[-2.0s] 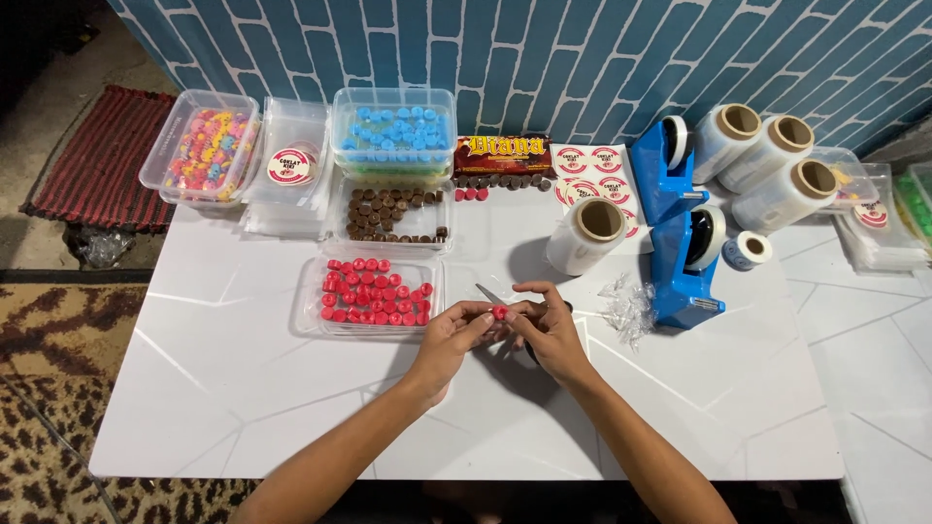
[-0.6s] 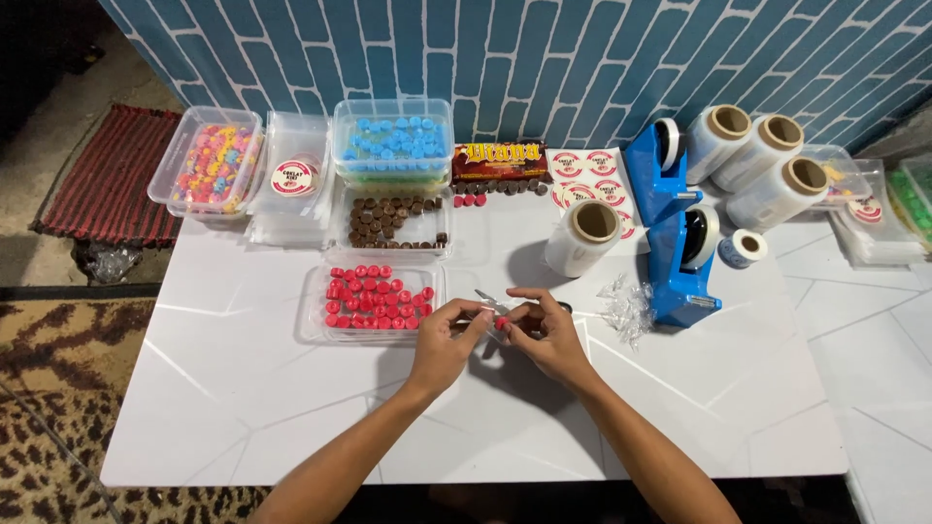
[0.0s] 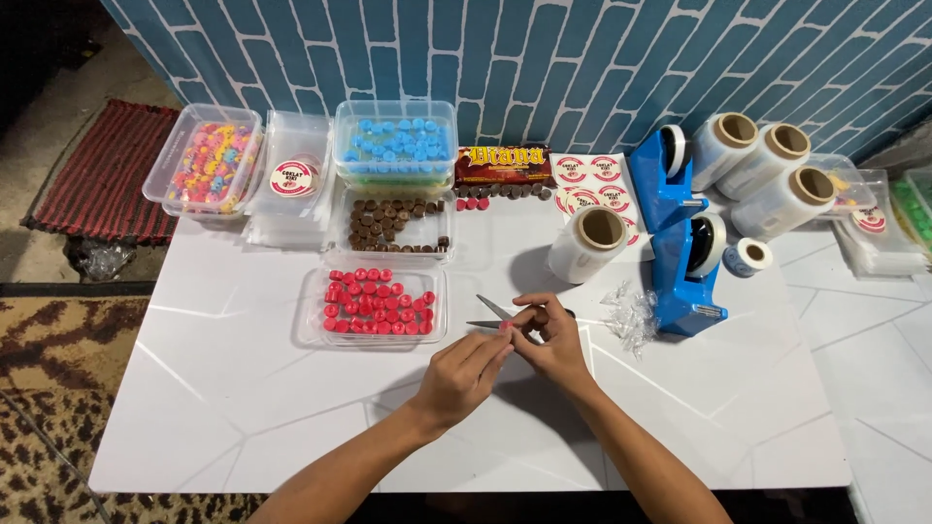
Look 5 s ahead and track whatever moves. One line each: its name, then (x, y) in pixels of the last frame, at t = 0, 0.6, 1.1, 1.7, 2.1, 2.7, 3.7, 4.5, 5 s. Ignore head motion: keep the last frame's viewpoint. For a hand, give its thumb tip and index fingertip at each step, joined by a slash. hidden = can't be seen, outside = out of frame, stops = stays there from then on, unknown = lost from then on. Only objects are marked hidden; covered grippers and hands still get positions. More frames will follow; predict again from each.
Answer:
red candy in clear plastic wrap: (505, 327) (521, 301) (511, 315) (510, 320) (508, 324) (504, 323) (521, 308) (508, 318) (512, 313)
left hand: (511, 342)/(514, 340) (520, 359)/(510, 330) (502, 336)/(498, 306) (498, 338)/(507, 315) (502, 334)/(507, 323) (496, 328)/(498, 325) (517, 343)/(507, 305) (499, 328)/(501, 328) (509, 338)/(506, 319)
right hand: (506, 331)/(514, 303) (527, 307)/(523, 291) (513, 318)/(507, 311) (511, 320)/(509, 315) (497, 331)/(497, 319) (502, 327)/(497, 320) (522, 314)/(518, 305) (508, 322)/(504, 315) (508, 318)/(508, 315)

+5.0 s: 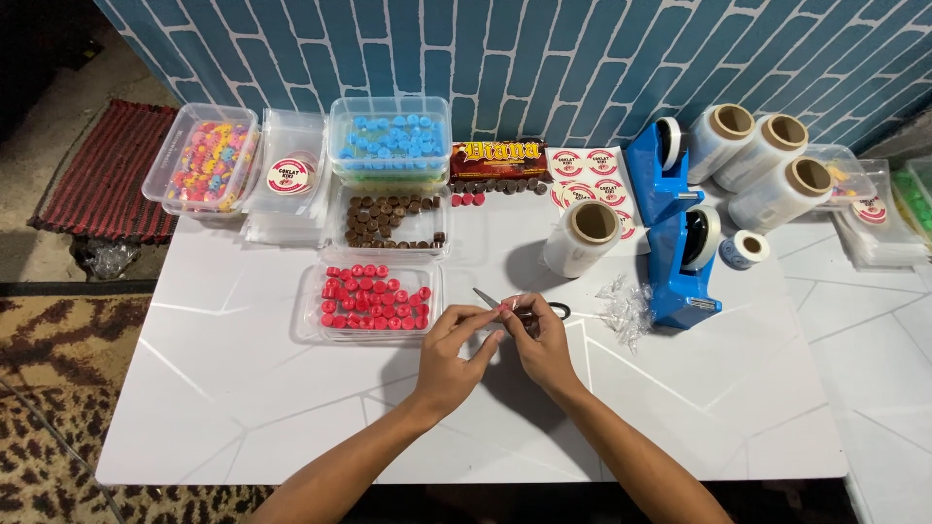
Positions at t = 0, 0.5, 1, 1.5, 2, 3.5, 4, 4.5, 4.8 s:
red candy in clear plastic wrap: (505, 307) (498, 312) (496, 317) (498, 315) (512, 307) (510, 311) (500, 313) (476, 303) (489, 314)
left hand: (501, 332)/(498, 313) (487, 321)/(472, 303) (485, 324)/(478, 308) (491, 332)/(486, 337) (490, 330)/(489, 316) (491, 329)/(497, 315) (502, 323)/(500, 308) (472, 311)/(482, 295) (485, 323)/(492, 297)

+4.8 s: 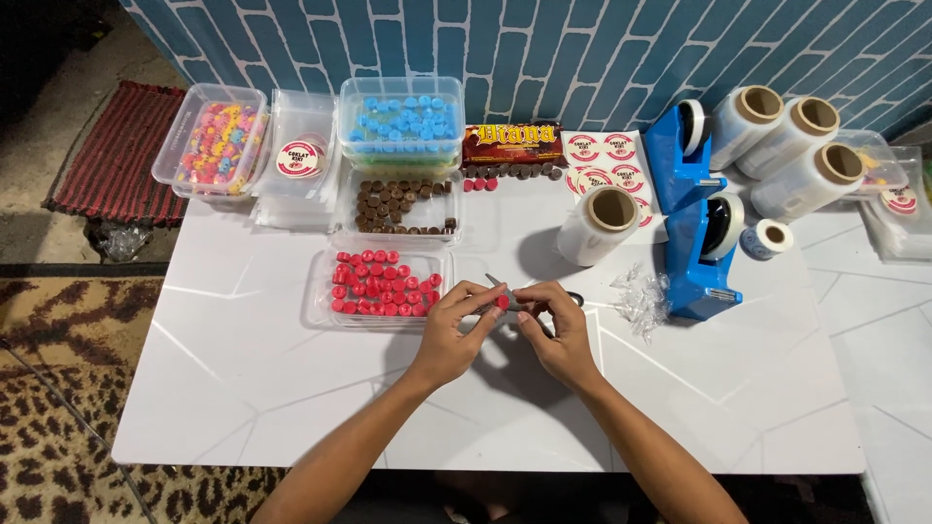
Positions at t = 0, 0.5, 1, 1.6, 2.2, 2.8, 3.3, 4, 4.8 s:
red candy in clear plastic wrap: (502, 301) (511, 309) (510, 310) (510, 303) (502, 308) (499, 325) (506, 324) (503, 331) (510, 325)
left hand: (498, 310)/(506, 284) (504, 317)/(513, 305) (504, 312)/(509, 305) (508, 331)/(507, 285) (497, 318)/(494, 312) (486, 322)/(490, 343) (497, 325)/(496, 334) (493, 330)/(490, 349) (498, 322)/(498, 340)
right hand: (519, 312)/(515, 294) (509, 308)/(503, 301) (508, 309)/(504, 304) (512, 311)/(507, 296) (503, 314)/(494, 300) (503, 329)/(492, 317) (516, 323)/(504, 316) (505, 336)/(505, 336) (509, 324)/(506, 322)

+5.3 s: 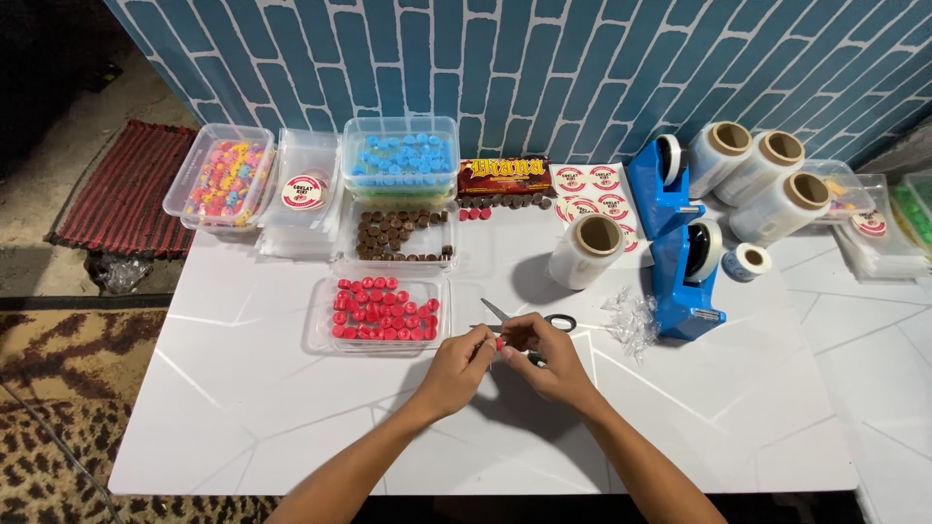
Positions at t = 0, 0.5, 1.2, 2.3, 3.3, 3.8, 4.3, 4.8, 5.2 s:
right hand: (503, 351)/(503, 330) (500, 354)/(495, 348) (498, 358)/(495, 348) (505, 350)/(501, 343) (501, 362)/(494, 352) (497, 357)/(492, 344) (502, 348)/(495, 342) (505, 343)/(498, 338) (500, 360)/(493, 354)

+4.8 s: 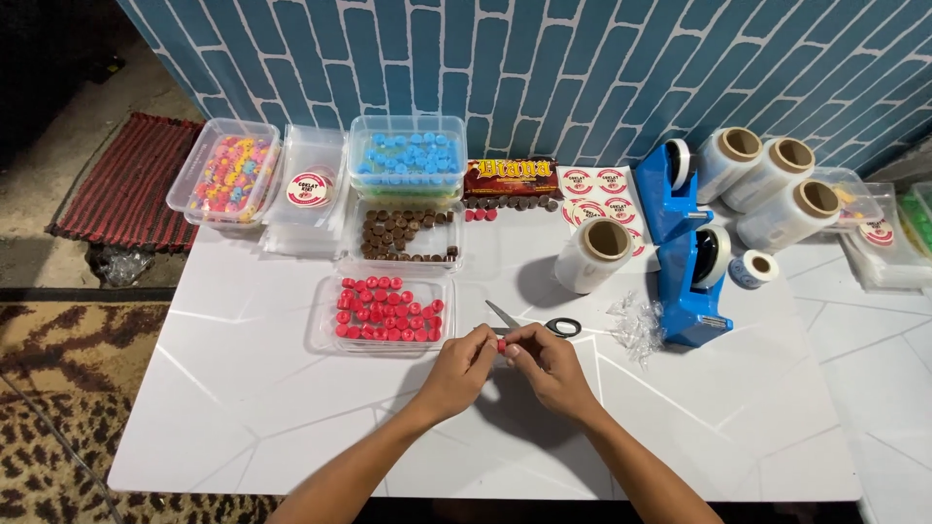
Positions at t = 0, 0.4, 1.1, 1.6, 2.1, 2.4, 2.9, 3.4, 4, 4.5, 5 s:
right hand: (510, 346)/(503, 341) (505, 363)/(498, 357) (508, 355)/(509, 341) (505, 358)/(495, 354) (506, 357)/(503, 341) (506, 357)/(506, 328) (504, 358)/(506, 361) (502, 356)/(505, 346) stops

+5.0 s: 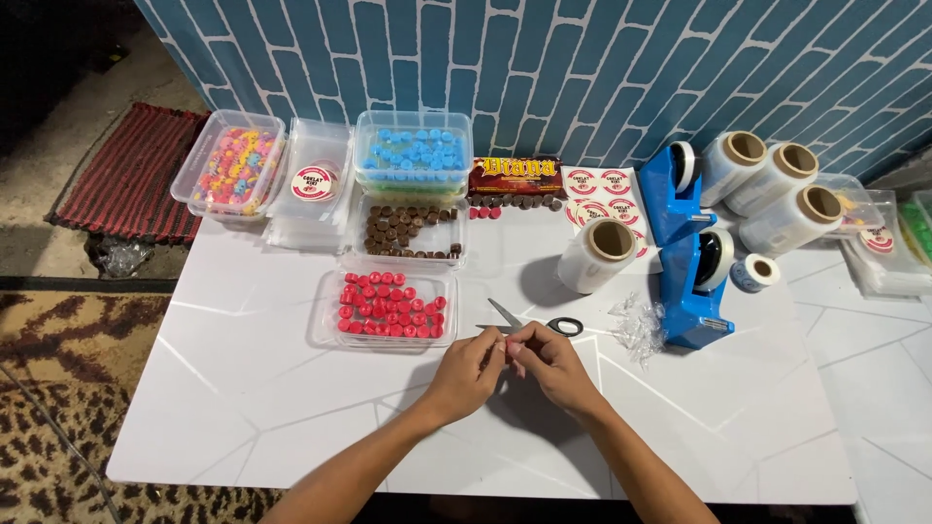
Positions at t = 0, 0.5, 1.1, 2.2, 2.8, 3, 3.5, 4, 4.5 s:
right hand: (512, 346)/(506, 346) (514, 342)/(499, 345) (513, 347)/(504, 349) (509, 348)/(508, 335) (507, 355)/(510, 326) (510, 345)/(502, 346) (505, 364)/(508, 320) (503, 353)/(496, 340) (510, 352)/(497, 343)

